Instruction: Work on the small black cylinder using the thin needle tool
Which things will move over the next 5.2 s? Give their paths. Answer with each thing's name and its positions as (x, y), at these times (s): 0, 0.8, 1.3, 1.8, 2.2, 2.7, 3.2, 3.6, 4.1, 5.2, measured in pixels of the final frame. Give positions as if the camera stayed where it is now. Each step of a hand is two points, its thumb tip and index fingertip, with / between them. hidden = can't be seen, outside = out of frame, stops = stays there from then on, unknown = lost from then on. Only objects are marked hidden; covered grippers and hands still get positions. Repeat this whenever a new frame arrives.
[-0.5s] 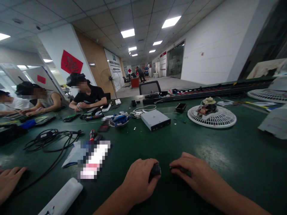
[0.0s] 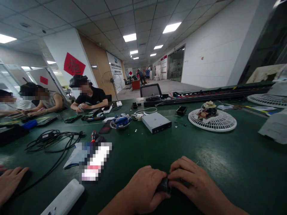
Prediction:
small black cylinder: (163, 185) (153, 170) (152, 169) (153, 169) (153, 169) (154, 168) (155, 169) (151, 166) (152, 164) (161, 177)
thin needle tool with red-yellow handle: (185, 172) (190, 169) (179, 166) (177, 165) (177, 165) (175, 165) (178, 165) (184, 167) (190, 169) (189, 171)
small round dark cap: (169, 186) (158, 170) (157, 168) (157, 168) (158, 167) (158, 167) (163, 172) (164, 172) hidden (168, 177)
left hand: (168, 197)/(167, 183) (157, 177)/(158, 165) (157, 174)/(158, 165) (158, 174)/(159, 165) (158, 175)/(159, 164) (158, 175)/(157, 158) (158, 175)/(159, 159) (155, 170)/(154, 157) (155, 168)/(154, 155) (164, 184)/(166, 171)
right hand: (169, 178)/(169, 182) (186, 168)/(176, 158) (181, 163)/(176, 166) (180, 164)/(175, 165) (179, 162)/(175, 165) (179, 163)/(174, 164) (180, 160)/(175, 163) (183, 162)/(175, 161) (173, 171)/(172, 176) (171, 175)/(169, 177)

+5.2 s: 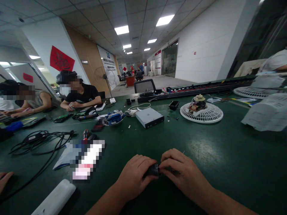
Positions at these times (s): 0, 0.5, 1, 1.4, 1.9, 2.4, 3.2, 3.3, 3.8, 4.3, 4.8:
small black cylinder: (152, 170) (157, 176) (142, 157) (145, 160) (146, 160) (145, 160) (149, 161) (150, 164) (156, 171) (155, 169) (143, 158)
thin needle tool with red-yellow handle: (178, 162) (174, 167) (178, 153) (169, 153) (171, 155) (172, 151) (176, 163) (174, 164) (177, 160) (179, 157) (178, 151)
small round dark cap: (159, 169) (161, 175) (146, 156) (149, 159) (151, 159) (162, 160) (159, 162) (156, 163) (159, 170) (158, 168) (147, 155)
left hand: (156, 176)/(157, 164) (155, 176)/(162, 171) (143, 161)/(145, 155) (147, 164)/(148, 156) (148, 165)/(150, 154) (146, 163)/(149, 153) (148, 166)/(152, 157) (151, 168)/(154, 158) (155, 172)/(160, 165) (154, 170)/(158, 163) (146, 162)/(147, 153)
right hand: (162, 167)/(160, 170) (164, 172)/(164, 175) (174, 155)/(166, 147) (176, 150)/(171, 149) (174, 152)/(169, 153) (179, 150)/(175, 151) (162, 165)/(155, 162) (162, 166)/(154, 163) (161, 165)/(163, 167) (166, 166)/(159, 157) (182, 147)/(177, 147)

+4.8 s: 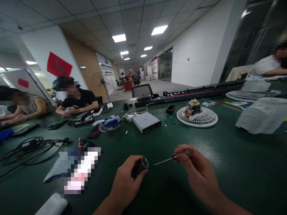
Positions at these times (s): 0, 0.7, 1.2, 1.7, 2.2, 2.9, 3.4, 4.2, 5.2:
small black cylinder: (140, 165) (144, 169) (139, 166) (146, 171) (153, 182) (155, 186) (151, 177) (145, 167) (139, 160)
thin needle tool with red-yellow handle: (175, 158) (164, 160) (177, 188) (175, 179) (173, 170) (178, 167) (175, 163) (165, 160) (168, 155)
small round dark cap: (145, 162) (148, 167) (151, 171) (154, 176) (157, 181) (160, 185) (155, 175) (150, 164) (168, 178)
left hand: (143, 170)/(144, 160) (146, 173)/(148, 161) (140, 169)/(142, 159) (146, 176)/(150, 166) (155, 186)/(158, 175) (157, 192)/(161, 179) (152, 180)/(157, 171) (148, 170)/(149, 162) (141, 161)/(141, 152)
right hand: (179, 154)/(174, 153) (168, 158)/(163, 159) outside (165, 169)/(156, 170) (158, 175)/(158, 179) (157, 182)/(160, 180) (160, 175)/(156, 163) (167, 155)/(163, 158) (167, 160)/(162, 155)

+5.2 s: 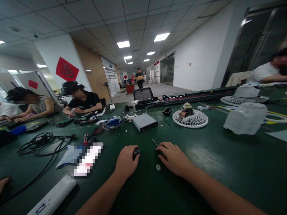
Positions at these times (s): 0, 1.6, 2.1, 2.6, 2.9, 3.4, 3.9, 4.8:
small black cylinder: (136, 152) (134, 145) (134, 145) (134, 145) (135, 145) (145, 155) (148, 158) (146, 157)
small round dark cap: (158, 167) (158, 167) (158, 167) (158, 167) (155, 162) (149, 154) stops

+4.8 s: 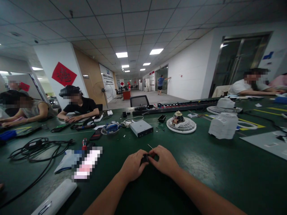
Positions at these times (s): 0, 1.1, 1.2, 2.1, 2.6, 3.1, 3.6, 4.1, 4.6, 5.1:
small black cylinder: (144, 158) (138, 154) (139, 153) (138, 153) (138, 154) (139, 154) (140, 156) (146, 159) stops
thin needle tool with red-yellow handle: (154, 150) (155, 147) (155, 146) (158, 144) (157, 175) (168, 165) (161, 157) (161, 155) (159, 154) (158, 157)
small round dark cap: (148, 158) (142, 153) (143, 152) (165, 179) hidden hidden hidden (150, 158) (149, 160) hidden
left hand: (146, 163)/(148, 157) (141, 156)/(141, 151) (142, 156)/(142, 151) (141, 156)/(141, 150) (140, 157)/(141, 152) (141, 158)/(141, 152) (141, 159)/(143, 152) (147, 164)/(150, 153) (146, 165)/(150, 154) (148, 168)/(153, 154)
right hand: (150, 157)/(149, 157) (158, 146)/(153, 146) (158, 146)/(154, 147) (158, 143)/(157, 144) (159, 197)/(153, 180) (163, 180)/(161, 177) (153, 162)/(150, 161) (154, 156)/(150, 156) (152, 159)/(152, 156) (154, 159)/(151, 158)

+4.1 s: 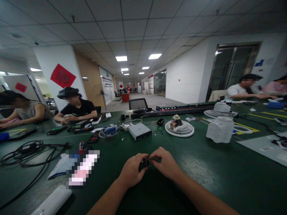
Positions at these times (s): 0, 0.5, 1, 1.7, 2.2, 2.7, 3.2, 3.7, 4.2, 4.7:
small black cylinder: (144, 163) (144, 165) (145, 165) (153, 149) (139, 174) (141, 179) (143, 184) (135, 169) stops
thin needle tool with red-yellow handle: (159, 159) (157, 158) (156, 162) (166, 154) (155, 168) (156, 166) (156, 171) (153, 165) (151, 159) (151, 160)
small round dark cap: (148, 162) (148, 164) hidden hidden (143, 173) (146, 179) (147, 185) (139, 168) stops
left hand: (146, 168)/(149, 157) (144, 169)/(149, 158) (146, 173)/(151, 158) (154, 156)/(160, 143) (140, 183)/(143, 161) (144, 186)/(146, 164) (144, 189)/(149, 173) (138, 174)/(136, 158) (139, 175)/(138, 159) (139, 175)/(139, 159)
right hand: (153, 161)/(149, 160) (151, 164)/(151, 160) (152, 163)/(149, 163) (157, 151)/(155, 151) (148, 172)/(145, 173) (147, 177)/(150, 176) (149, 183)/(149, 179) (160, 149)/(156, 152) (151, 155)/(149, 158) (150, 155)/(149, 160)

